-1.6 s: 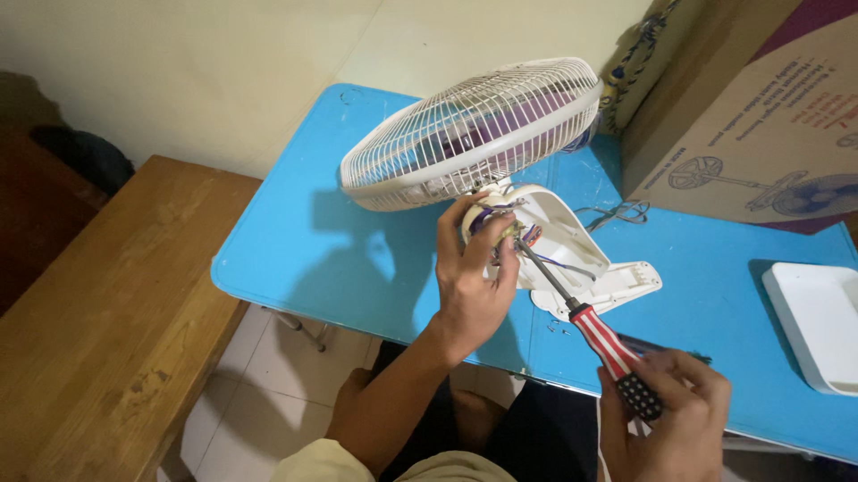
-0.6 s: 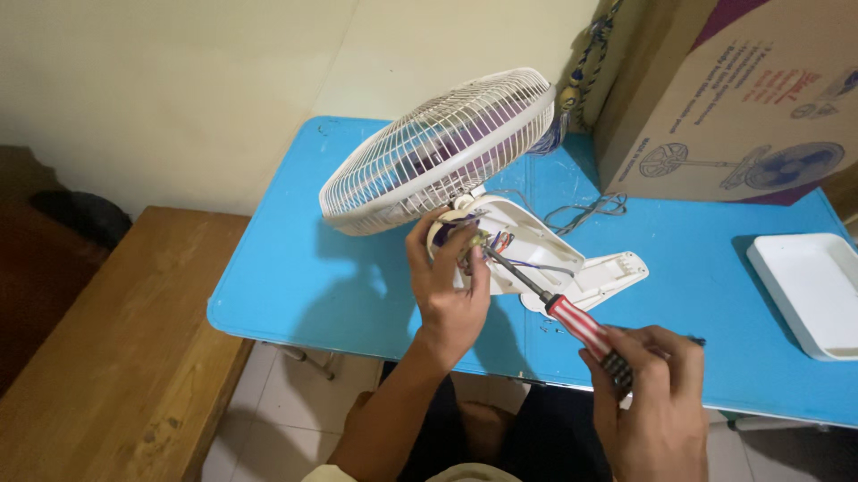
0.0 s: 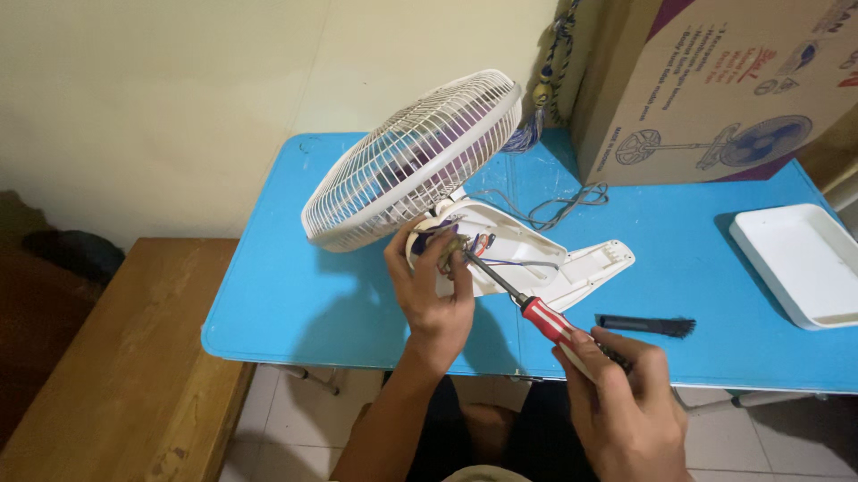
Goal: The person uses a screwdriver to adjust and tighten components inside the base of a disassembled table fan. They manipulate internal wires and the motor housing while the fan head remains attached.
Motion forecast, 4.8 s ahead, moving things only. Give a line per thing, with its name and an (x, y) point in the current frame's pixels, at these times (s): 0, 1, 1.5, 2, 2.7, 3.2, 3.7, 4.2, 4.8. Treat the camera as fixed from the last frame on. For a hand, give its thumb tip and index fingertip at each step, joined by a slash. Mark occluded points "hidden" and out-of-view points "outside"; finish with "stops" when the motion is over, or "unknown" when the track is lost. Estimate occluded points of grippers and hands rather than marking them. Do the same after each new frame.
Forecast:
left hand: (456, 253)/(448, 231) (454, 257)/(448, 237) (457, 256)/(449, 236) (455, 259)/(449, 238) (457, 259)/(449, 241) (457, 260)/(449, 242) (456, 261)/(449, 244) stops
right hand: (561, 354)/(581, 333) (575, 349)/(589, 323) (566, 356)/(609, 317) (570, 355)/(586, 316) (560, 354)/(573, 320) (567, 350)/(572, 308) (587, 344)/(576, 312) (579, 345)/(588, 320) (565, 350)/(576, 317)

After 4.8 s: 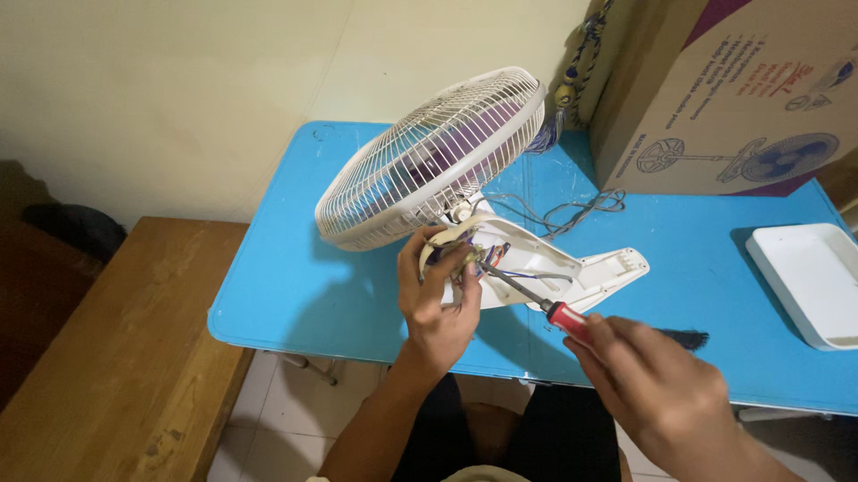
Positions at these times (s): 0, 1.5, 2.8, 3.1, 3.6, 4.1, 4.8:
screwdriver with stars-and-stripes handle: (563, 316) (553, 319) (553, 321) (555, 325) (562, 318) (612, 374) (510, 332)
left hand: (469, 263)/(464, 246) (470, 262)/(462, 245) (467, 265)/(462, 248) (470, 267)/(463, 250) (469, 266)/(464, 248) (475, 270)/(466, 239) (464, 281)/(413, 227)
right hand: (580, 354)/(593, 322) (584, 346)/(570, 312) (585, 355)/(574, 336) (586, 359)/(566, 325) (570, 343)/(586, 320) (615, 399)/(623, 370) (512, 343)/(516, 327)

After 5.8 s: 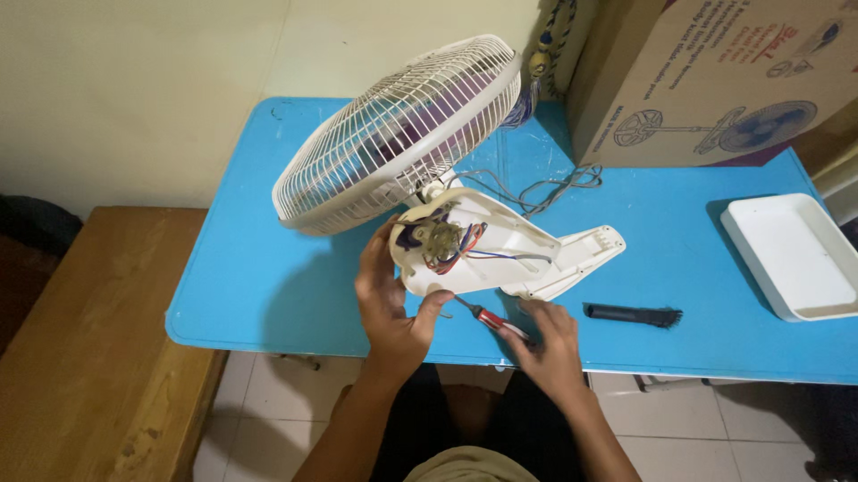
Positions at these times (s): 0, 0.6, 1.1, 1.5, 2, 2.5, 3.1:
white table fan with purple blades: (421, 171) (421, 175) (412, 187) (402, 180) (393, 166) (393, 166) (396, 178)
left hand: (454, 289)/(387, 225) (433, 298)/(378, 249) (416, 324)/(375, 272) (404, 327)/(358, 287) (408, 308)/(360, 287) (413, 306)/(367, 281) (404, 325)/(376, 293)
right hand: (504, 332)/(521, 304) (503, 354)/(516, 322) (521, 300)/(519, 266) (504, 289)/(508, 251) (489, 261)/(491, 231) (491, 252)/(493, 224) (499, 262)/(494, 242)

